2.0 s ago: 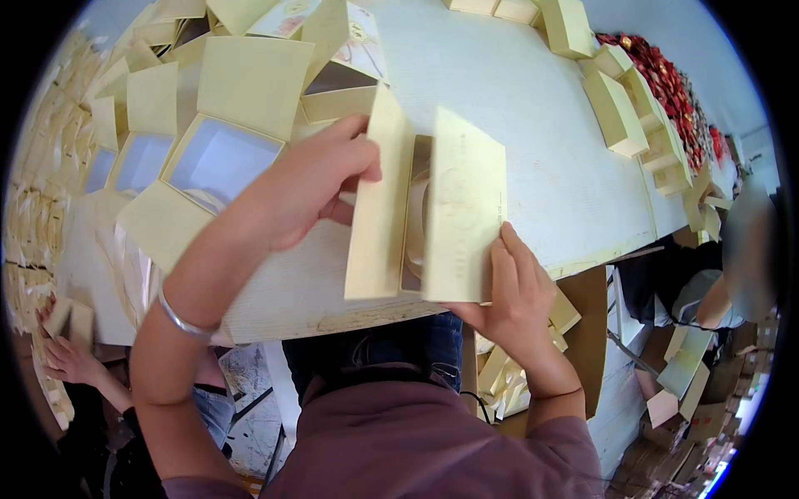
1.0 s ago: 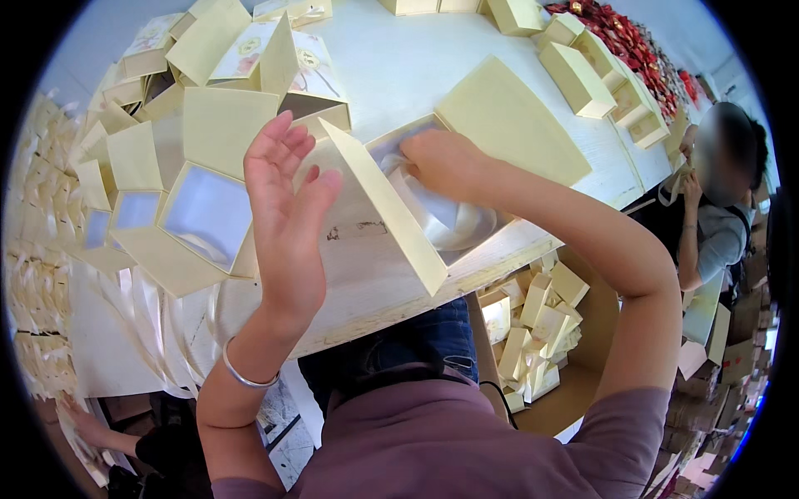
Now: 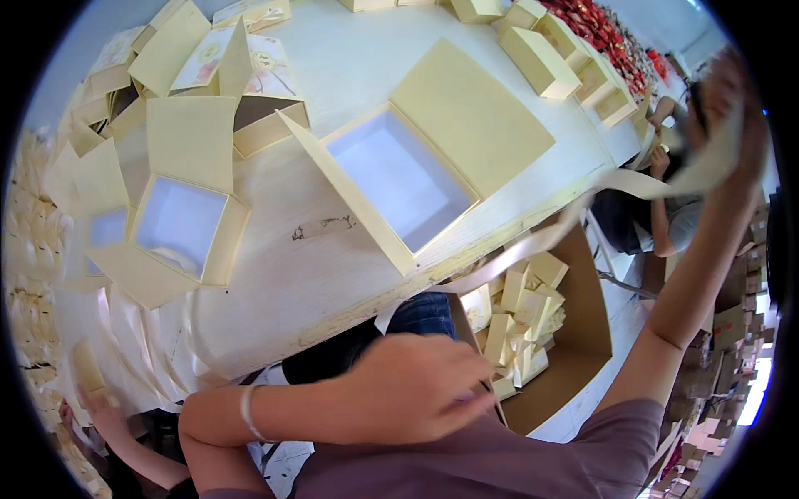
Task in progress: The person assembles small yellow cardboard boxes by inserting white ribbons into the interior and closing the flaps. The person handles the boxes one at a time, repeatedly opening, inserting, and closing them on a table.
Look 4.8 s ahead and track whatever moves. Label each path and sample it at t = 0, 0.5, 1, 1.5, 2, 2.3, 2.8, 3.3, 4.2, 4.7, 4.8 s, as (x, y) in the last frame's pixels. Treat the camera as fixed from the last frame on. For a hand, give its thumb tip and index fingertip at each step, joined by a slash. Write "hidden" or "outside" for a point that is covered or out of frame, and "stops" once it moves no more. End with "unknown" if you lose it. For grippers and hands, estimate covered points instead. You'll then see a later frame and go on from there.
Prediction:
yellow gift box with two flaps: (397, 178) (398, 179) (386, 188) (386, 182) (383, 191) (374, 215) stops
white satin ribbon: (556, 225) (488, 229) (367, 234) (329, 180) (482, 119) (441, 130) (323, 33) outside (319, 139) (367, 176) (299, 150)
left hand: (475, 393)/(476, 367) (312, 231)/(309, 207) (309, 215)/(306, 196) (304, 184)/(308, 175) (286, 171)/(314, 171) (270, 191)/(284, 196) (304, 127)/(298, 104) (278, 77)/(332, 79) (326, 130)/(329, 124) (151, 242)/(151, 208) (191, 289)/(186, 263)

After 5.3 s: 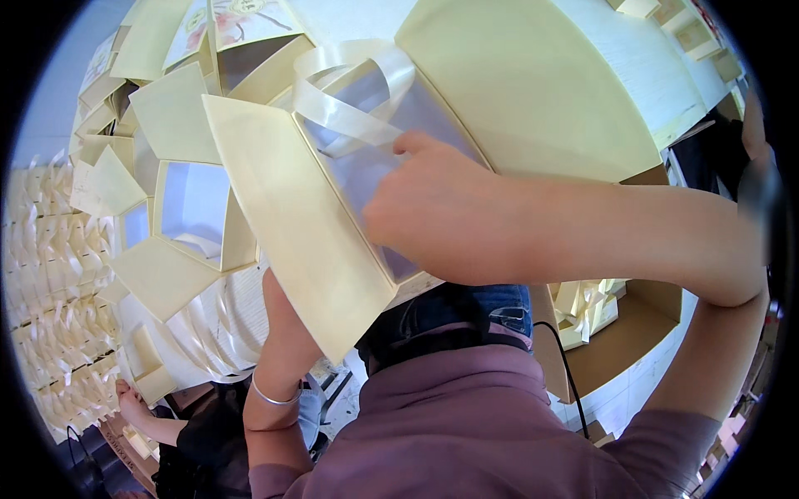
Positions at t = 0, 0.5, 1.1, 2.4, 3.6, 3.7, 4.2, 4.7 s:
yellow gift box with two flaps: (381, 175) (382, 171) (385, 167) (182, 222) (167, 235) stops
white satin ribbon: (350, 106) (334, 101) (325, 115) (189, 356) (184, 341) stops
yellow gift box with two flaps: outside outside outside outside outside outside outside (451, 103)
left hand: (361, 287)/(344, 250) (355, 286)/(324, 238) (355, 302)/(334, 268) (184, 417)/(181, 417) (457, 239)/(456, 224) (456, 237)/(455, 224) (454, 226)/(450, 219) (423, 87)/(359, 23)
right hand: (430, 232)/(416, 243) (417, 223)/(406, 232) (398, 248)/(381, 236) (253, 301)/(241, 261) outside outside outside (500, 132)/(500, 59)

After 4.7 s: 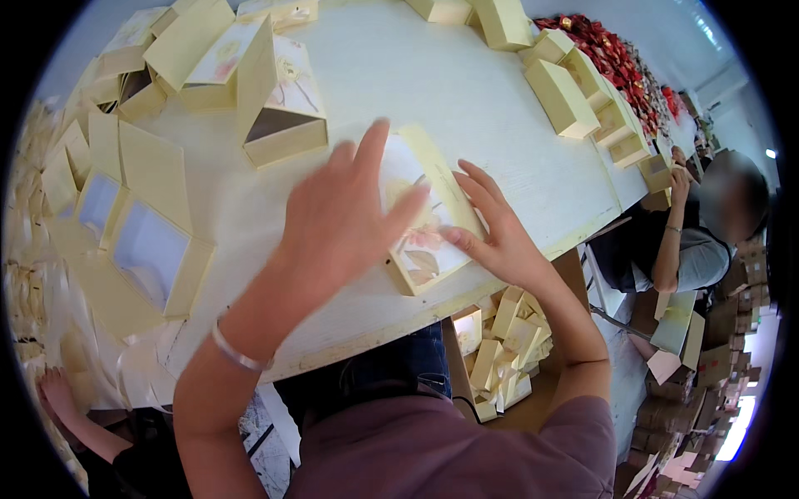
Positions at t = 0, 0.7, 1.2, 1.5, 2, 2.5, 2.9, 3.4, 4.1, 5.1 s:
yellow gift box with two flaps: (422, 210) (401, 231) (422, 213) (422, 211) (448, 224) (448, 224) (448, 224) (414, 224) (408, 220) (423, 197)
white satin ribbon: hidden hidden (450, 213) (450, 213) (564, 177) (620, 132) (593, 210) (467, 252) (437, 269) (549, 155)
left hand: (408, 196)/(378, 133) (341, 172)/(335, 131) (327, 201)/(324, 172) (334, 176)/(304, 146) (518, 140)/(514, 83) (429, 108)/(424, 129) (455, 130)/(457, 95) (317, 208)/(317, 174) (342, 205)/(346, 181) (319, 164)/(343, 168)
right hand: (450, 235)/(460, 178) (440, 294)/(467, 229) (546, 210)/(523, 205) (529, 239)/(521, 212) (600, 119)/(564, 67) (772, 249)/(770, 227) unknown

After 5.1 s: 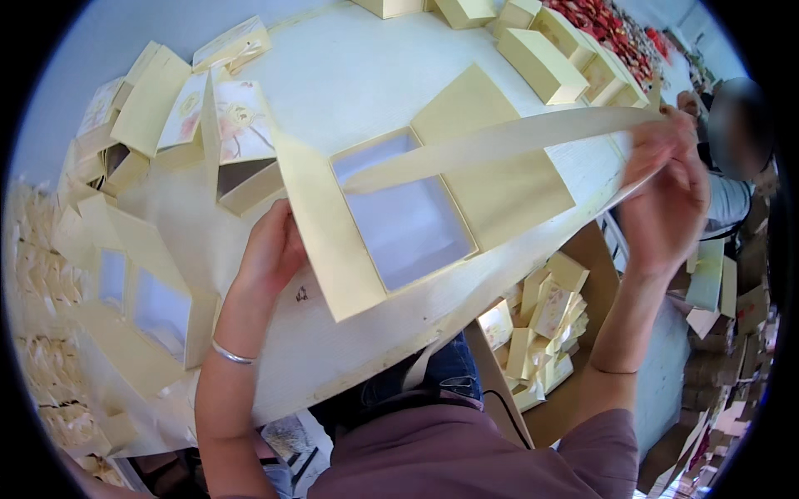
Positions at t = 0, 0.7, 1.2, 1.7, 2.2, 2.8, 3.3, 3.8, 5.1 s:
yellow gift box with two flaps: (402, 210) (375, 230) (375, 230) (375, 230) (374, 212) (382, 214) (389, 214) (356, 313) (166, 284)
white satin ribbon: (524, 135) (413, 189) (359, 95) (333, 178) (361, 189) (363, 188) (259, 281) (240, 437) (191, 387)
left hand: (295, 198)/(321, 195) (157, 249)/(163, 229) (323, 166)/(276, 98) (328, 189)/(329, 182) (303, 304)/(298, 285) (341, 297)/(337, 269) (222, 299)/(222, 289) (177, 466)/(186, 466) (397, 334)/(391, 312)
right hand: (681, 171)/(662, 102) outside (390, 109)/(415, 176) (371, 200)/(324, 170) (401, 242)/(404, 246) (388, 256)/(385, 261) (408, 365)/(394, 335) (408, 377)/(399, 372) (448, 28)/outside

